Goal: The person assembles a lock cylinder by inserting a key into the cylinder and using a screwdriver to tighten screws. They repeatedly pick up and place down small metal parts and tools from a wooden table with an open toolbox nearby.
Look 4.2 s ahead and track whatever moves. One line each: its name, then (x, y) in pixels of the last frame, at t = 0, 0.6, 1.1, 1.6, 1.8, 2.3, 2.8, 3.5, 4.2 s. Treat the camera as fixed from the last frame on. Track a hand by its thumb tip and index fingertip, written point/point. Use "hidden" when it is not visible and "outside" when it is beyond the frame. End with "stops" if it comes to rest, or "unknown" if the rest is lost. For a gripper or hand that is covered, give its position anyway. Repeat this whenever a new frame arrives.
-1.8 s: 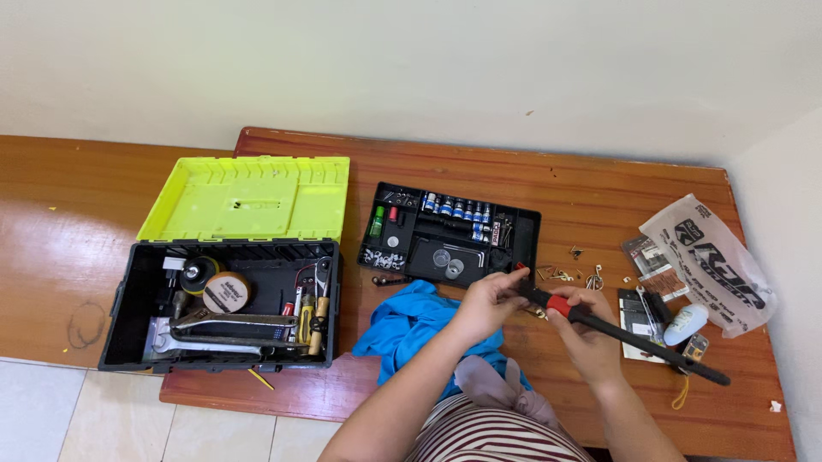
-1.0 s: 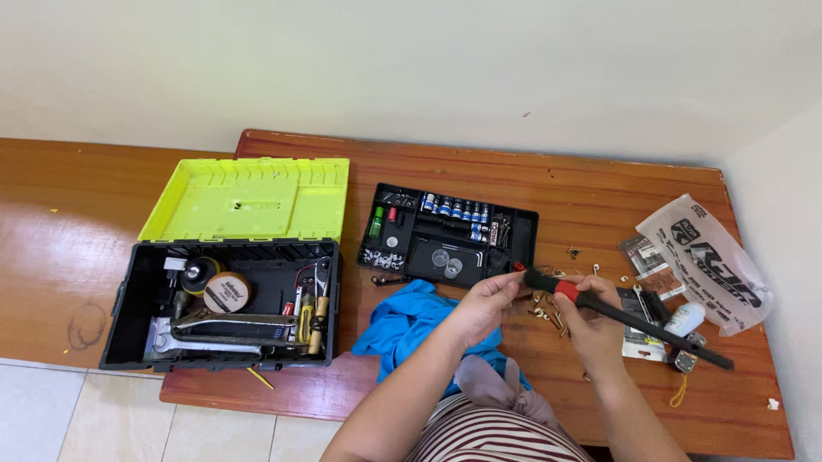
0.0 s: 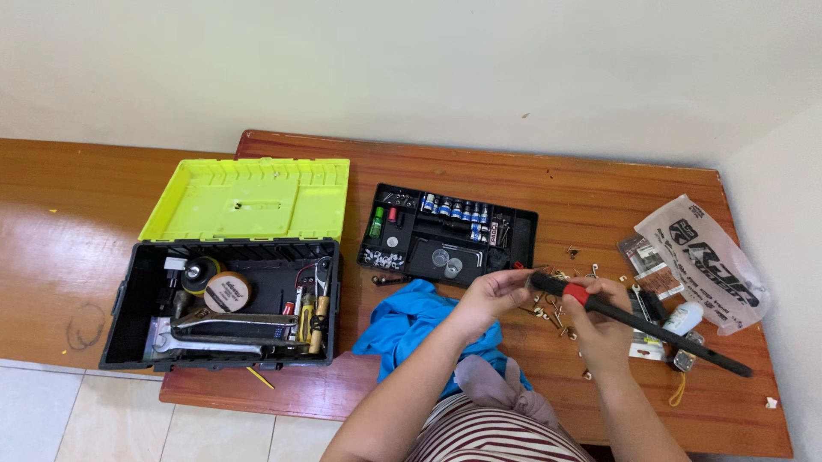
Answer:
black detailing brush with red collar: (637, 323) (639, 323) (618, 329) (620, 332) (622, 342) (641, 368) (726, 399) (729, 432) outside
small metal fastener: (529, 278) (526, 289) (512, 293) (425, 248) (399, 231) (401, 210) hidden hidden hidden
left hand: (528, 293)/(535, 272) (530, 308)/(531, 280) (523, 312)/(525, 286) (424, 248)/(426, 242) (400, 231)/(399, 227) (401, 213)/(398, 207) (418, 214)/(415, 198) (527, 295)/(530, 292) (522, 296)/(520, 298)
right hand: (566, 303)/(587, 292) (565, 304)/(586, 294) (550, 313)/(568, 301) (554, 316)/(573, 305) (557, 323)/(577, 312) (574, 338)/(598, 329) (659, 351)/(683, 352) (677, 388)/(694, 391) (709, 428)/(730, 431)

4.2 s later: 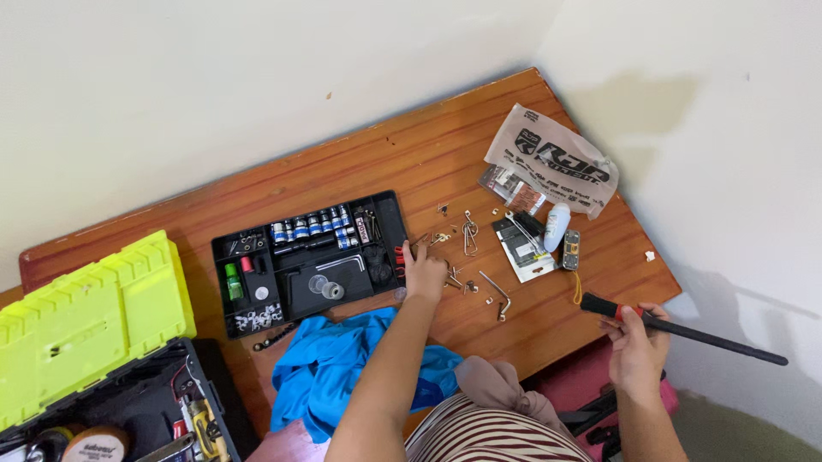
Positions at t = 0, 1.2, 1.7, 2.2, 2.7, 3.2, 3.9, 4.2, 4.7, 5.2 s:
black detailing brush with red collar: (683, 332) (472, 290) (456, 287) (469, 282) (476, 303) (463, 304) (454, 297) (454, 295) (471, 295) (470, 333)
small metal ring piece: hidden (361, 303) (352, 312) (348, 315) (353, 315) (347, 312) (344, 320) (346, 317) (340, 310) (365, 317)
left hand: (437, 268)/(437, 269) (361, 313)/(358, 305) (349, 319)/(348, 315) (341, 318)/(341, 317) (348, 318)/(346, 317) (344, 317)/(345, 305) (340, 325)/(349, 318) (342, 323)/(351, 315) (336, 315)/(347, 306) (367, 323)/(365, 310)
right hand: (629, 310)/(644, 304) (410, 303)/(414, 283) (394, 303)/(396, 285) (408, 295)/(412, 277) (412, 317)/(413, 302) (403, 327)/(404, 307) (398, 321)/(400, 303) (399, 324)/(397, 307) (408, 311)/(410, 293) (403, 337)/(405, 319)

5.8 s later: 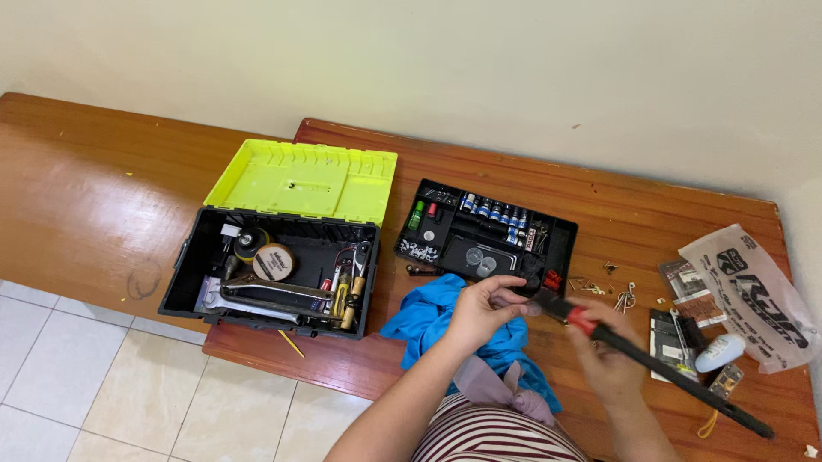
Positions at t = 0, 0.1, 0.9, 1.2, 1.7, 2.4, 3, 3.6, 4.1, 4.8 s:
black detailing brush with red collar: (646, 359) (625, 359) (667, 340) (692, 364) (683, 405) (672, 392) (655, 372) (624, 318) (633, 307) (711, 350)
small metal ring piece: (527, 296) (518, 294) (477, 275) (446, 245) (434, 212) (437, 205) hidden hidden hidden hidden
left hand: (524, 309)/(525, 283) (522, 311)/(523, 283) (476, 279)/(476, 275) (445, 247)/(442, 244) (432, 216)/(432, 213) (438, 213)/(440, 209) (439, 253)/(439, 242) (399, 283)/(395, 269) (410, 287)/(399, 266) (478, 263)/(467, 228)
right hand: (567, 328)/(581, 313) (557, 328)/(569, 314) (597, 321)/(608, 309) (627, 338)/(639, 330) (623, 371)/(637, 364) (616, 362)/(629, 354) (598, 348)/(610, 339) (579, 306)/(579, 302) (587, 293)/(587, 291) (682, 355)/(695, 356)

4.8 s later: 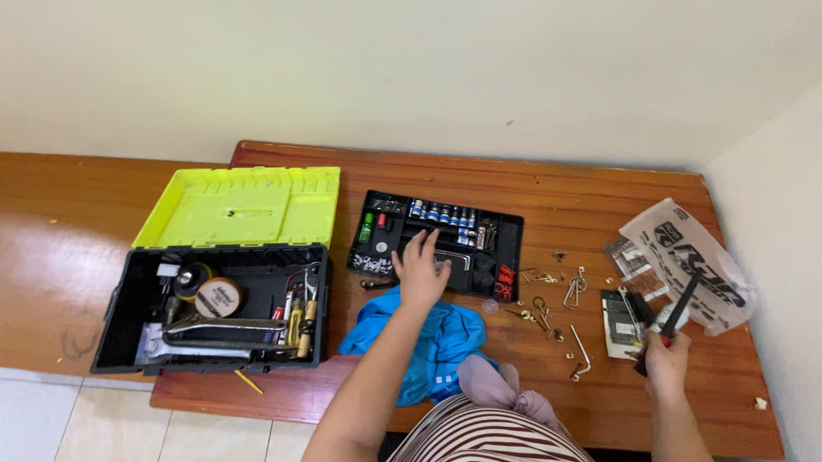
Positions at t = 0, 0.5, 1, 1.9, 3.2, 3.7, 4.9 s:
black detailing brush with red collar: (673, 318) (617, 294) (590, 287) (568, 266) (546, 281) (553, 281) (589, 315)
set of hex keys on a ring: (574, 289) (574, 289) (562, 284) (535, 275) (497, 304) (494, 305) (476, 294)
left hand: (449, 264)/(434, 231) (456, 278)/(440, 242) (413, 303)/(389, 276) (483, 306)/(474, 265) (486, 297)/(492, 279) (502, 309)/(505, 287) (483, 287)/(485, 282)
right hand: (649, 327)/(660, 325) (594, 306)/(597, 294) (564, 298)/(574, 293) (545, 296)/(544, 292) (527, 317)/(527, 309) (525, 314)/(530, 303) (532, 306)/(559, 297)

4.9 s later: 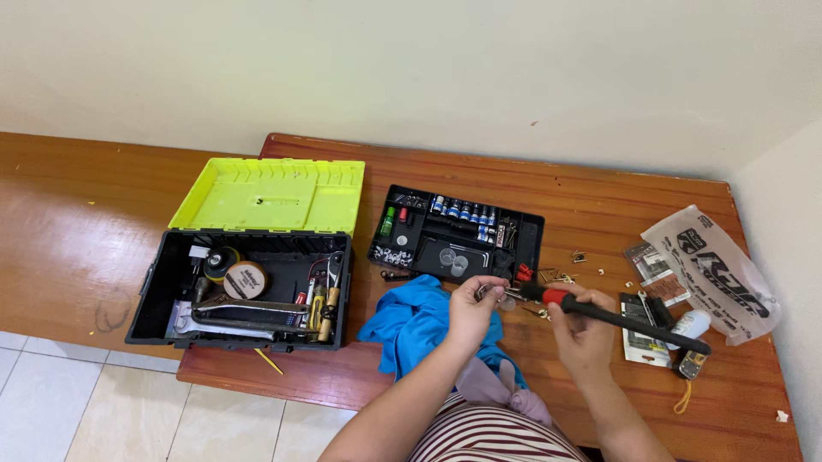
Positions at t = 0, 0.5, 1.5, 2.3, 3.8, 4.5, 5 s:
black detailing brush with red collar: (609, 318) (614, 319) (600, 338) (602, 335) (637, 340) (684, 390) (643, 348)
set of hex keys on a ring: (496, 293) (490, 288) (498, 279) (498, 281) (495, 308) (504, 310) (519, 301)
left hand: (502, 288)/(504, 283) (499, 281)/(500, 275) (485, 279)/(483, 278) (488, 283)/(487, 277) (480, 300)/(478, 285) (498, 319)/(502, 312) (513, 300)/(515, 287)
right hand: (551, 307)/(579, 299) (554, 311)/(581, 303) (551, 304)/(574, 306) (546, 308)/(571, 303) (587, 328)/(605, 323) (626, 365)/(644, 361) (576, 334)/(595, 325)

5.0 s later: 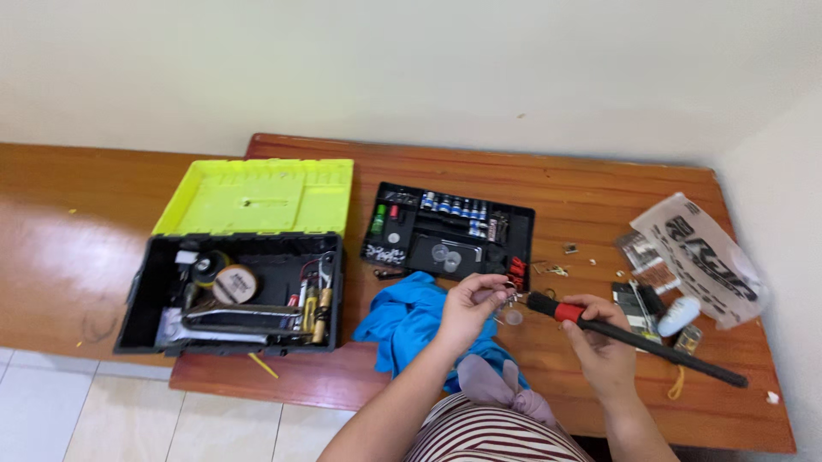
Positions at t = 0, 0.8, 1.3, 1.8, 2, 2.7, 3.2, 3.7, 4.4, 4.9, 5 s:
black detailing brush with red collar: (632, 339) (539, 298) (556, 302) (569, 307) (577, 305) (546, 305) (579, 300) (641, 346) (669, 382) (675, 390) (681, 393)
set of hex keys on a ring: (509, 295) (458, 260) (458, 257) (440, 263) (441, 268) (446, 277) (415, 272) (412, 260) (467, 257) stops
left hand: (504, 294)/(505, 281) (452, 260)/(452, 250) (446, 254)/(438, 248) (443, 261)/(428, 238) (438, 259)/(437, 241) (428, 259)/(440, 246) (401, 257)/(411, 250) (407, 248)/(412, 241) (460, 256)/(468, 246) (465, 242)/(473, 230) (460, 241)/(465, 229)
right hand: (566, 326)/(585, 318) (499, 290)/(513, 285) (505, 292)/(516, 286) (510, 304)/(523, 295) (515, 300)/(529, 291) (489, 305)/(501, 294) (536, 303)/(546, 293) (599, 338)/(608, 333) (627, 365)/(638, 363) (635, 372)/(645, 369) (639, 374)/(649, 371)

